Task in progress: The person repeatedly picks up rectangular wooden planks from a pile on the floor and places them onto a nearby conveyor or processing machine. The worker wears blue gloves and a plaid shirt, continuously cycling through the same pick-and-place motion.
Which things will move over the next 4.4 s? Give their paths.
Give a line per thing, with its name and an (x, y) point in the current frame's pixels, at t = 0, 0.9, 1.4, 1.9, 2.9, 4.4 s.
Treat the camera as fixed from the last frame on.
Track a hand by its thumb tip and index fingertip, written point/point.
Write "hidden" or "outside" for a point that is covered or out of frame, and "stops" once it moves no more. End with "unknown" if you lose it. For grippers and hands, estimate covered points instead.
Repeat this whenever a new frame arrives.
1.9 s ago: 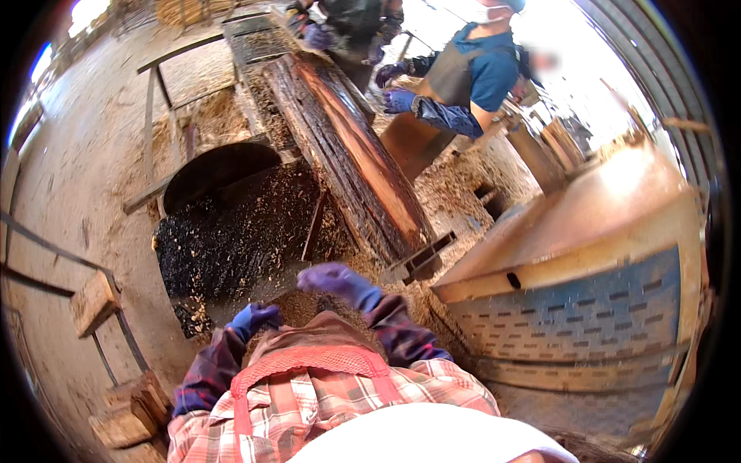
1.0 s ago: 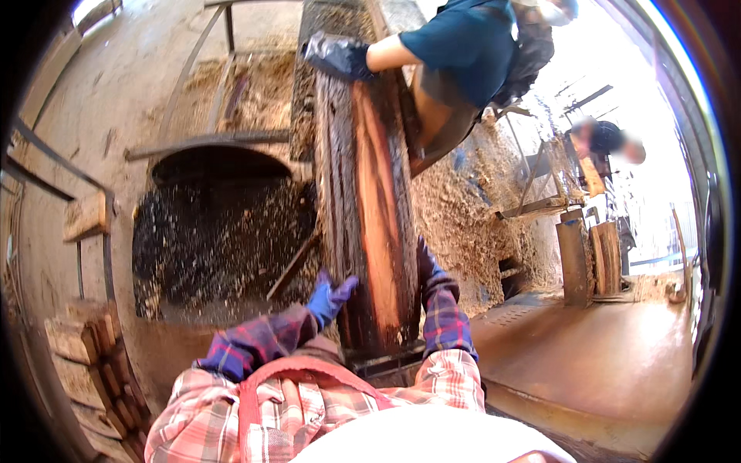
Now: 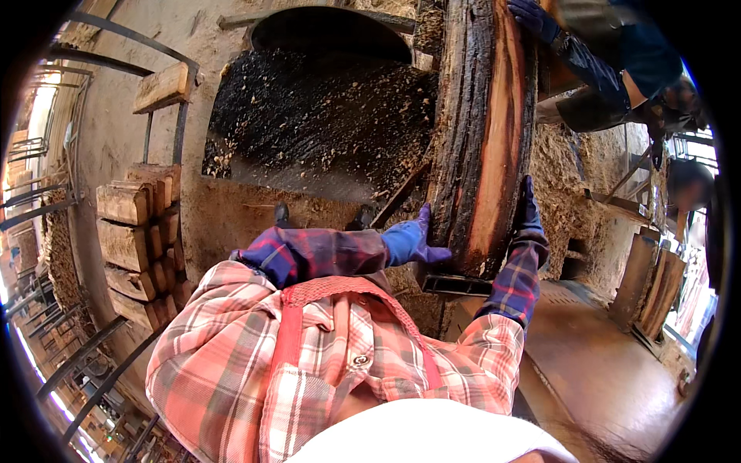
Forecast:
dark bark slab with orange stripe: (484, 145) (453, 138) (443, 147) (367, 129) (447, 237) hidden
wide sawdust-covered board: hidden hidden hidden hidden outside (390, 157)
left hand: (445, 255)/(418, 205) (409, 248)/(384, 195) (393, 247)/(375, 192) (318, 219)/(315, 176) (468, 162)/(472, 171) (356, 147)/(360, 149)
right hand: (528, 179)/(509, 176) (504, 172)/(492, 169) (495, 171)/(490, 167) (423, 164)/(412, 159) (439, 289)/(437, 276) (403, 243)/(401, 231)

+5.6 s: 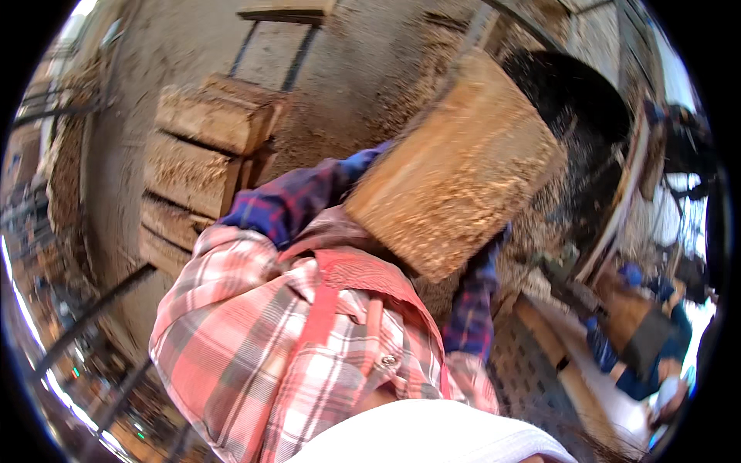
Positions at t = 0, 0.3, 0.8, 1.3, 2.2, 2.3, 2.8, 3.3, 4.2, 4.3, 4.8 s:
wide sawdust-covered board: (457, 168) (418, 168) (275, 60) (252, 41) stops
pale sawdust-covered board: (457, 70) (445, 65) outside hidden hidden hidden hidden hidden hidden hidden hidden
bark slab with pale stripe: hidden hidden hidden hidden (541, 189) (534, 182) (489, 138) (455, 167) hidden hidden hidden
bark slab with pale stripe: hidden hidden hidden hidden hidden hidden hidden (576, 29) (541, 184) (542, 199) (446, 294)
left hand: (397, 148)/(405, 141) (373, 137)/(382, 134) (266, 87)/(270, 85) (352, 127)/(367, 140) (426, 200)/(423, 217) (425, 202)/(423, 218) (430, 173)/(427, 180) (437, 129)/(440, 137) (493, 165)/(492, 156) (491, 179)/(492, 168) (498, 281)/(490, 290)
right hand: (502, 217)/(488, 201) (471, 166)/(454, 158) outside (351, 197)/(354, 197) (564, 207)/(572, 222) (552, 197)/(564, 213) (489, 163)/(518, 172) (452, 207)/(444, 208) (507, 202)/(501, 202) (504, 210)/(498, 212) (394, 313)/(398, 310)

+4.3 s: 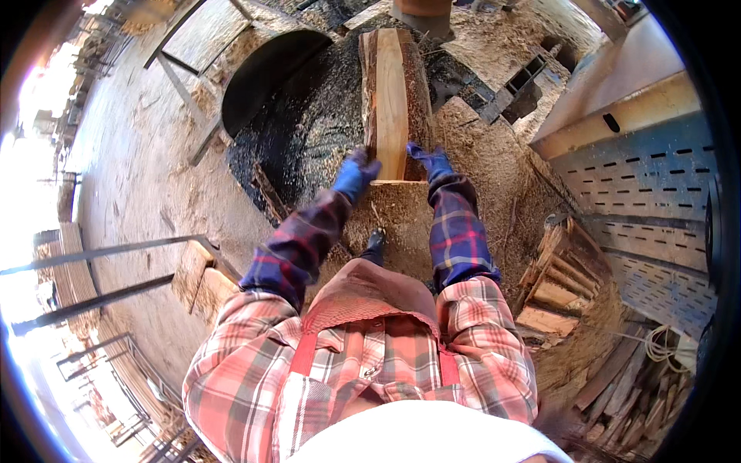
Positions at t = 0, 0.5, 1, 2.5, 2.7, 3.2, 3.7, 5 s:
bark slab with pale stripe: (394, 106) (472, 244) (587, 242) hidden hidden hidden hidden hidden
reddish bark slab: hidden hidden hidden hidden hidden (389, 58) (385, 99) (386, 111)
left hand: (364, 163)/(359, 155) (474, 183)/(485, 192) (402, 214)/(396, 213) (340, 240)/(339, 240) (326, 232)/(330, 239) (319, 229)/(326, 232) (406, 170)/(388, 157) (443, 183)/(403, 171)
right hand: (409, 146)/(418, 147) (460, 309)/(468, 298) (488, 228)/(491, 229) (419, 223)/(423, 220) (417, 224)/(422, 222) (376, 234)/(378, 236) (433, 53)/(420, 52) (418, 82)/(416, 90)

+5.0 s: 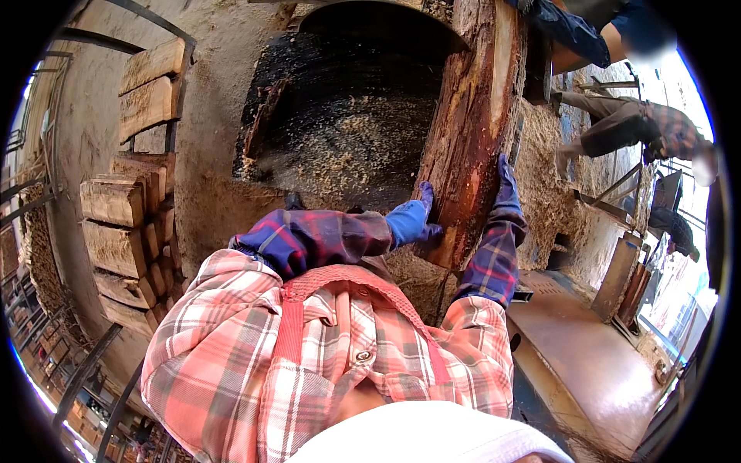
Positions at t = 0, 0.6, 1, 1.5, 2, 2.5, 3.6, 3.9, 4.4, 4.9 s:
reddish bark slab: (469, 145) (443, 145) (428, 122) (446, 181) (539, 250) hidden hidden hidden hidden hidden
pale sawn board: hidden hidden (376, 58) (376, 58) (376, 58) (376, 58) (349, 44) (300, 28) (268, 112) (174, 90)
wide brown sawn board: hidden hidden hidden (563, 14) (563, 14) (557, 118) (408, 128) (343, 93) (290, 180) (171, 119)
left hand: (438, 228)/(422, 185) (397, 206)/(392, 160) (395, 196)/(385, 152) (430, 121)/(442, 135) (422, 155)/(419, 152) (412, 89)/(411, 85) (342, 159)/(330, 140) (315, 121)/(322, 115) (244, 156)/(258, 142) (145, 177)/(157, 169)
right hand: (502, 158)/(491, 155) (478, 144)/(476, 135) (445, 161)/(438, 158) (450, 226)/(456, 219) (509, 239)/(499, 241) (475, 154)/(462, 141) (485, 113)/(460, 102) (421, 100)/(408, 95) (368, 166)/(356, 154) (178, 58)/(172, 64)

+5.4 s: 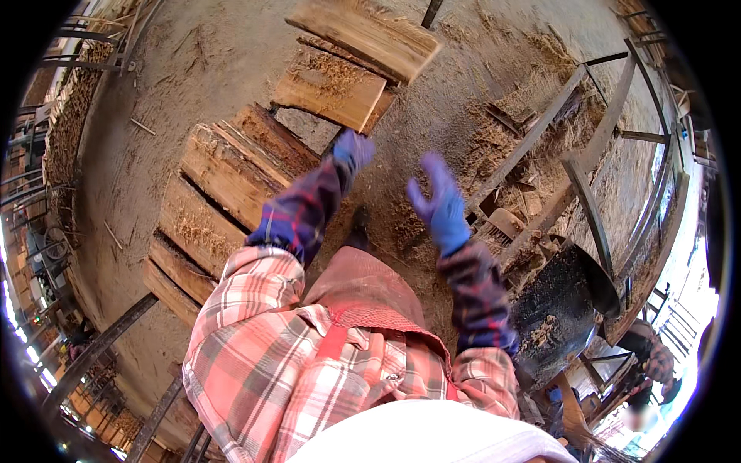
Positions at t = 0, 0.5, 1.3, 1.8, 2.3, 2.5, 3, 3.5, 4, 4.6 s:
thin reddish wood offcut: hidden hidden (576, 397) (576, 397) (558, 361) (569, 368) (555, 344) (551, 322) (497, 348) (408, 424)
left hand: (362, 131)/(369, 137) (391, 203)/(391, 211) (415, 221)/(408, 224) (478, 291)/(470, 294) (499, 343)/(492, 339) (517, 334)/(508, 332) (481, 343)/(468, 343) (479, 333)/(476, 330) (494, 314)/(487, 314) (478, 368)/(476, 364)
right hand: (413, 181)/(427, 160) (413, 283)/(412, 277) (428, 300)/(426, 297) (547, 324)/(550, 320) (514, 336)/(524, 335) (536, 330)/(534, 327) (538, 317)/(543, 326) (539, 300)/(544, 310) (492, 345)/(480, 343) (476, 412)/(470, 416)

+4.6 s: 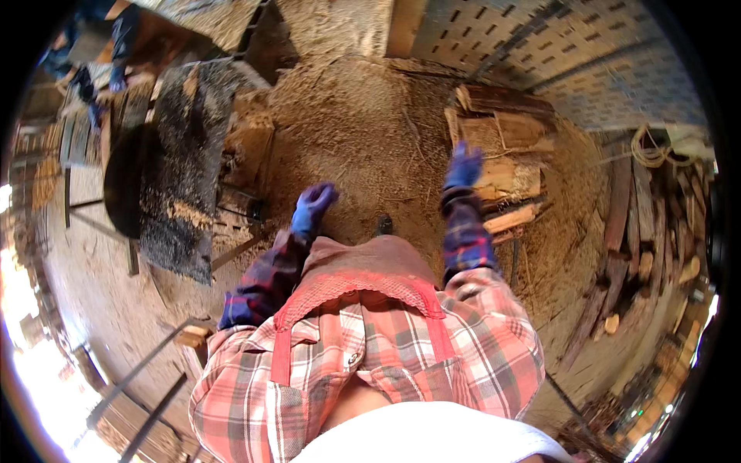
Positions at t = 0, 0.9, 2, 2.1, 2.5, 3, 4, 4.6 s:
narrow orange-faced wood slab: hidden (183, 43) (270, 256) (326, 283) (472, 252) (444, 275) (444, 275) hidden
long bark slab with orange stripe: hidden hidden hidden hidden hidden hidden (194, 72) (209, 96)
left hand: (331, 189)/(334, 186) (206, 233)/(214, 230) (261, 194)/(275, 198) (335, 199)/(350, 208) (297, 215)/(300, 206) (198, 232)/(204, 229) (204, 244)/(213, 243) (244, 173)/(242, 163)
right hand: (461, 143)/(473, 148) (296, 223)/(297, 229) (312, 288)/(317, 279) (336, 317)/(340, 309) (420, 234)/(419, 233) (234, 245)/(235, 251) (293, 231)/(297, 226) (263, 63)/(256, 67)

